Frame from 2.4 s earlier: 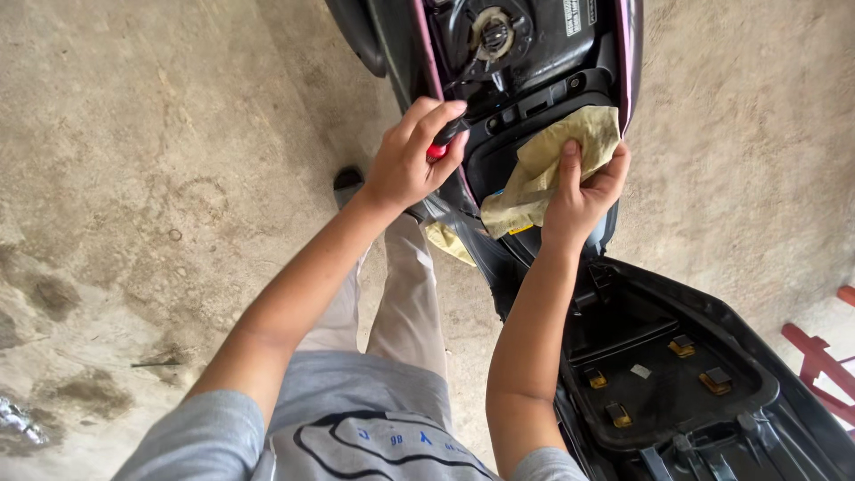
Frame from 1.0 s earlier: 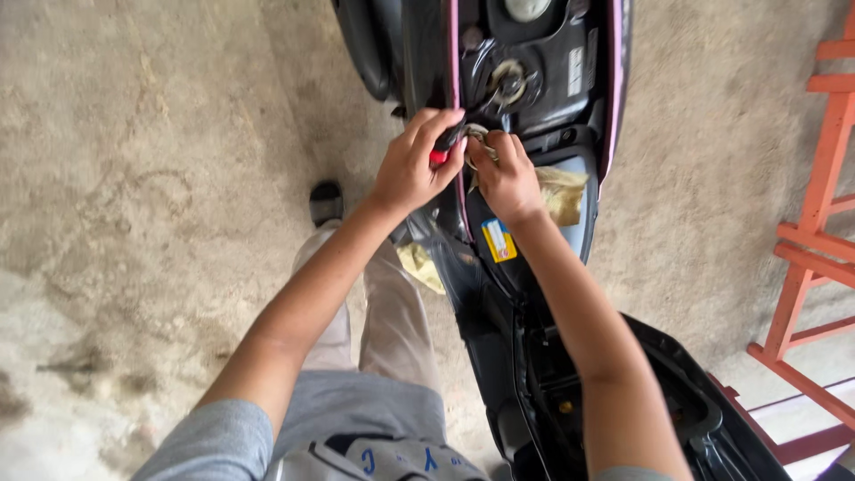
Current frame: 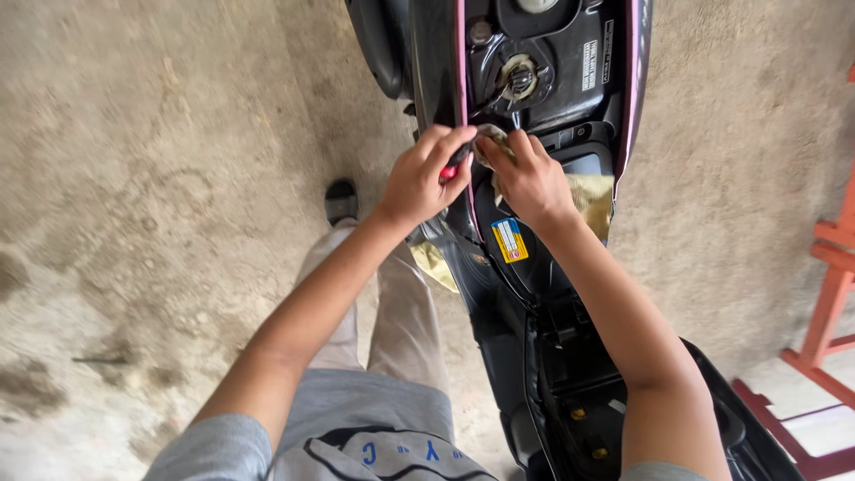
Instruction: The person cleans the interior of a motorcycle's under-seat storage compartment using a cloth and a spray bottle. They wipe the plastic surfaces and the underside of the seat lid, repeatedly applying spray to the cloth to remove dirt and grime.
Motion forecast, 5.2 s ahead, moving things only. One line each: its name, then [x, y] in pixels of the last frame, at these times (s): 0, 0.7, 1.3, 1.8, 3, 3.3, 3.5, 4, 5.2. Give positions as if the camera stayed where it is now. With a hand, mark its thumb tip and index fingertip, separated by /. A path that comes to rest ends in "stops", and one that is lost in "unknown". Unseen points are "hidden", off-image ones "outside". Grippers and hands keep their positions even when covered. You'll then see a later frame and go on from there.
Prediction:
small red spray bottle with black top: [452, 167] [456, 165] [433, 151] [439, 146] [454, 130] [453, 131] [430, 130] [437, 137] [522, 123]
pale yellow cloth: [580, 198] [567, 189] [587, 153] [572, 125] [611, 137] [507, 106] [562, 142] [482, 116] [588, 120]
left hand: [469, 159]/[469, 129] [472, 155]/[474, 124] [454, 141]/[449, 108] [458, 135]/[449, 104] [473, 115]/[470, 81] [472, 113]/[461, 70] [451, 113]/[435, 70] [459, 119]/[445, 76] [545, 111]/[552, 71]
right hand: [501, 169]/[484, 139] [488, 157]/[476, 125] [492, 151]/[482, 139] [492, 91]/[486, 40] [629, 111]/[637, 71] [505, 110]/[500, 68] [484, 119]/[465, 89] [490, 85]/[489, 54] [606, 95]/[627, 62]

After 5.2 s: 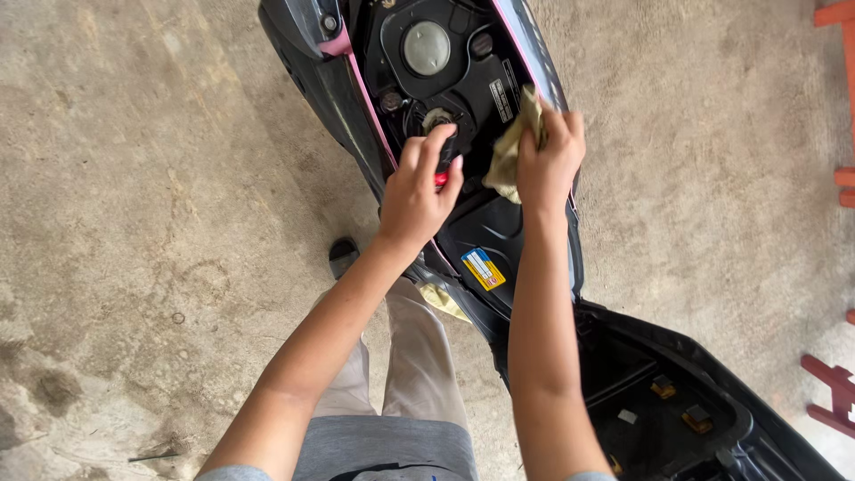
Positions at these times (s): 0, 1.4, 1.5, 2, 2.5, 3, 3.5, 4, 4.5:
small red spray bottle with black top: [441, 172] [417, 181] [421, 175] [416, 183] [400, 174] [404, 180] [376, 179] [370, 184] [399, 158]
pale yellow cloth: [514, 150] [475, 135] [477, 146] [490, 142] [505, 137] [463, 138] [451, 173] [416, 144] [490, 180]
left hand: [460, 157]/[450, 125] [436, 164]/[422, 134] [441, 159]/[426, 128] [446, 166]/[424, 135] [425, 161]/[401, 127] [428, 169]/[407, 136] [400, 166]/[375, 137] [394, 169]/[371, 139] [416, 142]/[410, 106]
right hand: [524, 125]/[531, 93] [483, 135]/[475, 105] [488, 139]/[483, 107] [504, 124]/[513, 93] [519, 120]/[525, 95] [474, 133]/[453, 109] [466, 116]/[475, 119] [420, 149]/[409, 138] [509, 165]/[512, 130]

